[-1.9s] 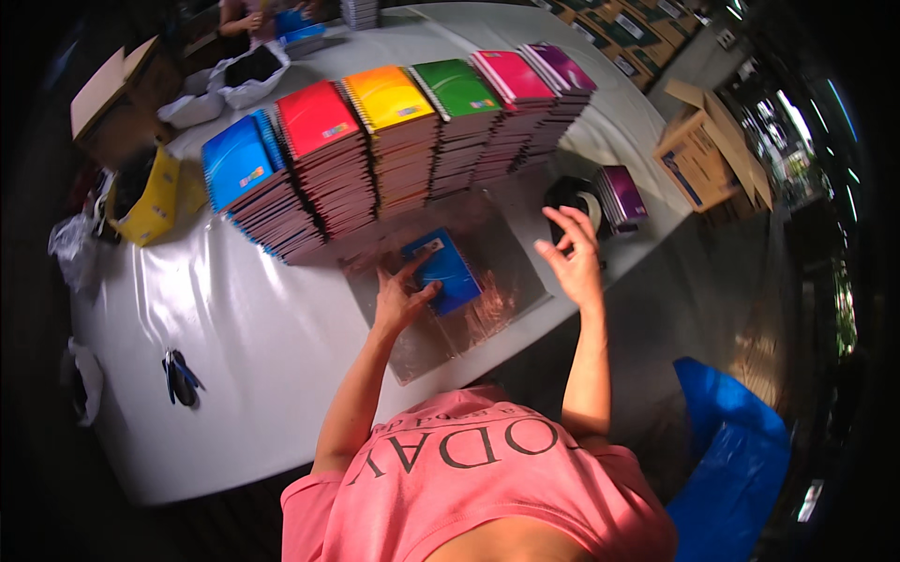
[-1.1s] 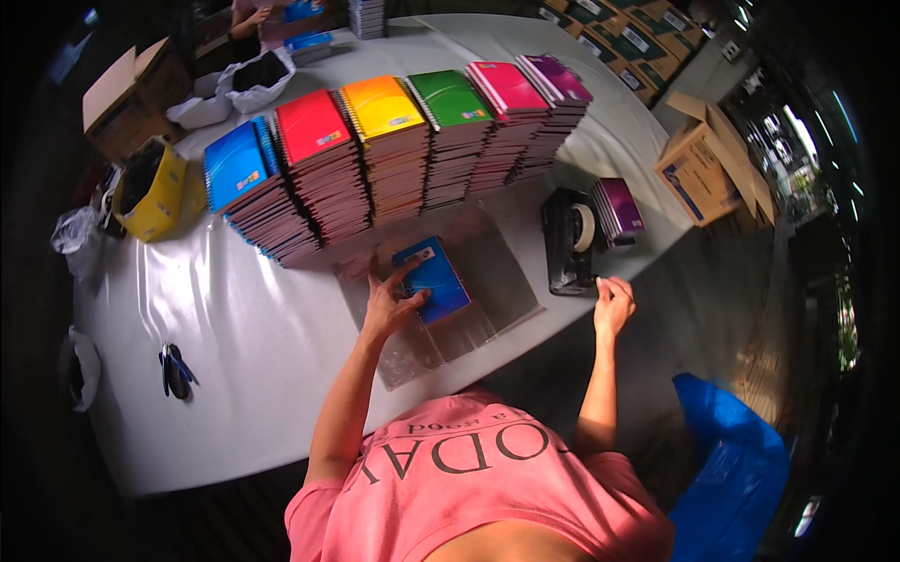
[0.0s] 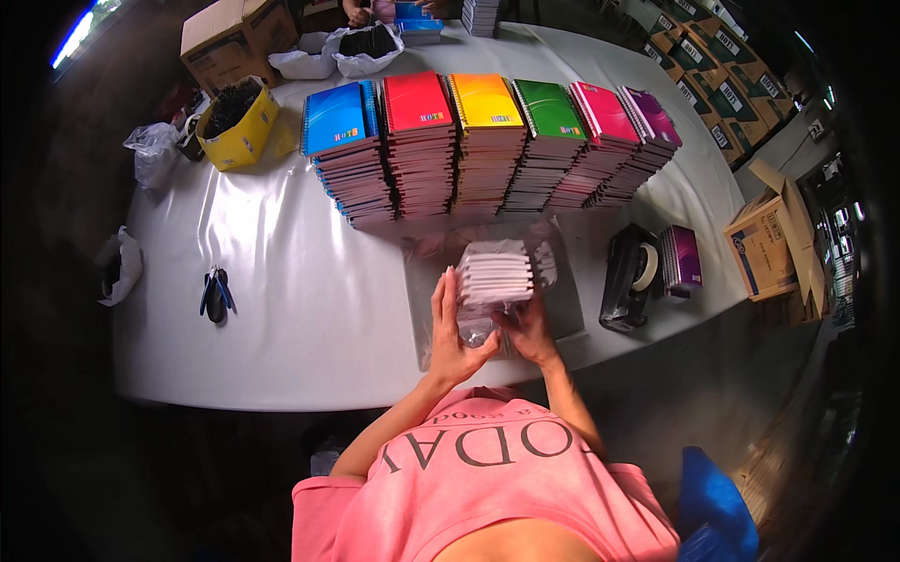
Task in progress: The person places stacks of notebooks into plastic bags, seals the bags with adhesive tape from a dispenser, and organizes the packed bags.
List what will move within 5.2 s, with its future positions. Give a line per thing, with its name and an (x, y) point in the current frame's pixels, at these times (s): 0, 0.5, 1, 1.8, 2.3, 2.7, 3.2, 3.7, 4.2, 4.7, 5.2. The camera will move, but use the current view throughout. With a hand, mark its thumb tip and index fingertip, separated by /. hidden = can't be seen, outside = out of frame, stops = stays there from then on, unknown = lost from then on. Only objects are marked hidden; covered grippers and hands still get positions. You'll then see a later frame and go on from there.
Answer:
stack of spiral notebooks in clear plastic bag: (495, 278) (470, 300) (474, 304) (476, 301) (473, 300) (479, 302) (476, 301) (475, 304) (473, 307) (473, 290) (472, 299)
left hand: (496, 331)/(436, 271) (487, 352)/(432, 290) (454, 349)/(460, 306) (434, 355)/(481, 316) (435, 357)/(482, 307) (434, 357)/(480, 307) (416, 352)/(481, 315) unknown
right hand: (488, 316)/(517, 267) (466, 340)/(507, 268) (489, 337)/(504, 281) (509, 333)/(510, 287) (513, 332)/(483, 307) (644, 301)/(652, 298) (638, 302)/(633, 308) (628, 315)/(629, 308) (476, 302)/(490, 223) (493, 314)/(493, 299) (481, 290)/(485, 261)

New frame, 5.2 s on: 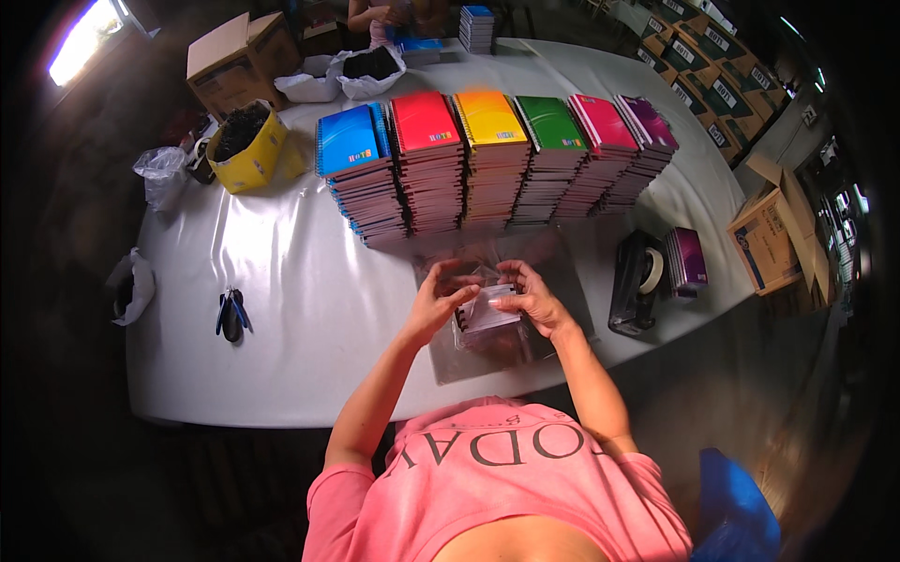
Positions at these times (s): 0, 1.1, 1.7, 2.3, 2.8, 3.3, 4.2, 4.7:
left hand: (475, 286)/(463, 264) (483, 330)/(482, 274) (477, 335)/(493, 324) (481, 335)/(496, 321) (487, 338)/(485, 311) (501, 344)/(513, 292) (475, 341)/(438, 292) (463, 346)/(430, 316)
right hand: (495, 302)/(497, 273) (498, 305)/(496, 301) (647, 301)/(638, 313) (644, 354)/(647, 355) (514, 313)/(497, 336) (499, 338)/(496, 350) (507, 342)/(515, 289) (513, 352)/(515, 309)

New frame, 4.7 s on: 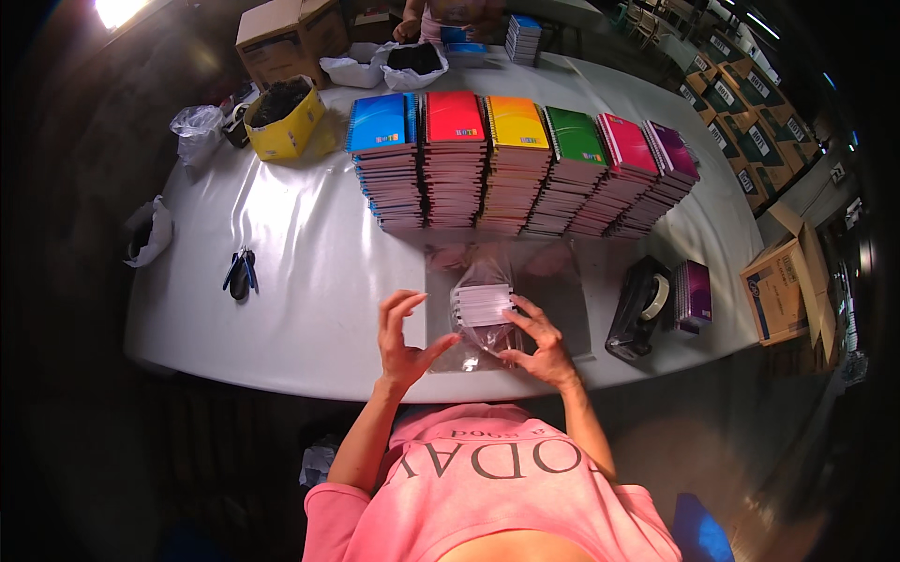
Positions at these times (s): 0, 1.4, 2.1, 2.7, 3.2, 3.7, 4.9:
left hand: (456, 336)/(428, 300) (437, 332)/(474, 293) (443, 332)/(489, 301) (442, 333)/(497, 305) (436, 337)/(494, 304) (433, 343)/(498, 311) (481, 308)/(472, 299)
right hand: (506, 352)/(514, 311) (541, 247)/(536, 232) (514, 289)/(509, 266) (655, 310)/(663, 308) (648, 346)/(641, 345) (514, 294)/(526, 235) (487, 311)/(499, 278)

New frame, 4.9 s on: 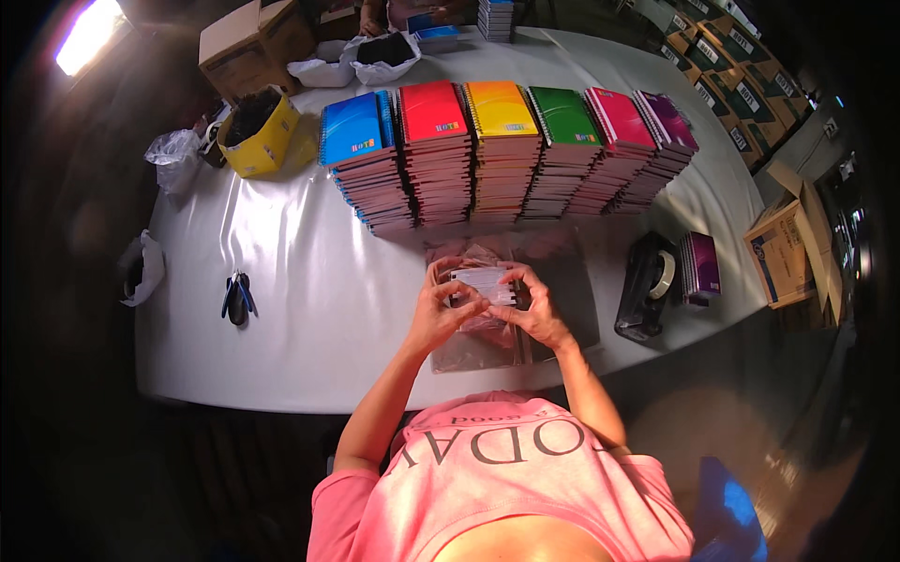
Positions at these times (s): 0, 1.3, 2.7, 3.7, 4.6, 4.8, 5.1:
stack of spiral notebooks in clear plastic bag: (482, 288) (485, 304) (489, 297) (492, 303) (578, 308) (670, 306) (723, 251)
left hand: (486, 308)/(476, 299) (482, 284)/(481, 274) (477, 318)/(488, 313) (483, 325)/(484, 293) (554, 395)/(596, 407) (568, 367)/(595, 314) (512, 344)/(516, 297)
right hand: (493, 310)/(502, 274) (497, 287)/(498, 274) (661, 308)/(652, 316) (494, 306)/(484, 330) (621, 338)/(608, 282) (691, 332)/(696, 278) (736, 269)/(730, 246)

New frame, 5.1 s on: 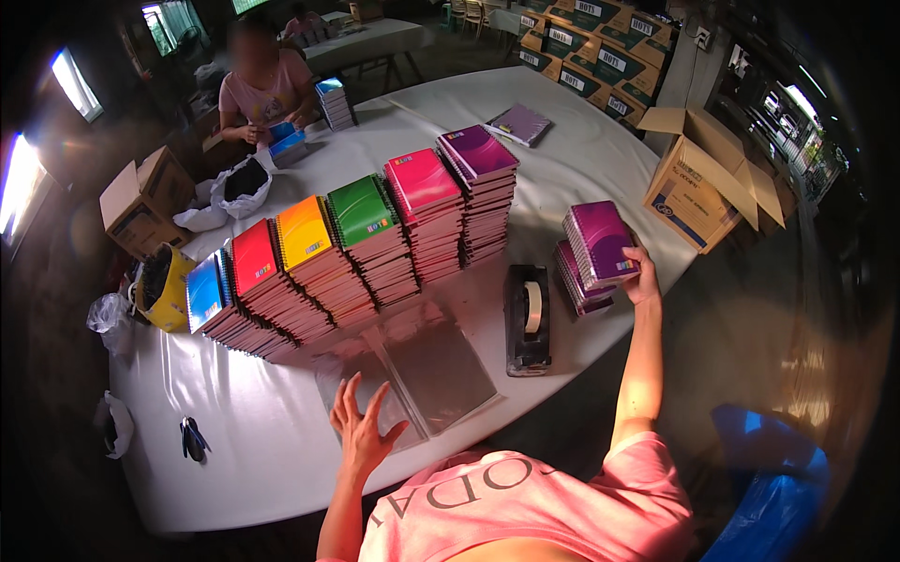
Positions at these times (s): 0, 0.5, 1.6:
stack of spiral notebooks in clear plastic bag: (600, 244) (592, 264) (592, 264)
left hand: (404, 425)/(386, 386) (390, 411)/(369, 376) (242, 401)/(228, 387)
right hand: (625, 253)/(614, 231) (557, 236)/(564, 213) (231, 328)/(200, 293)

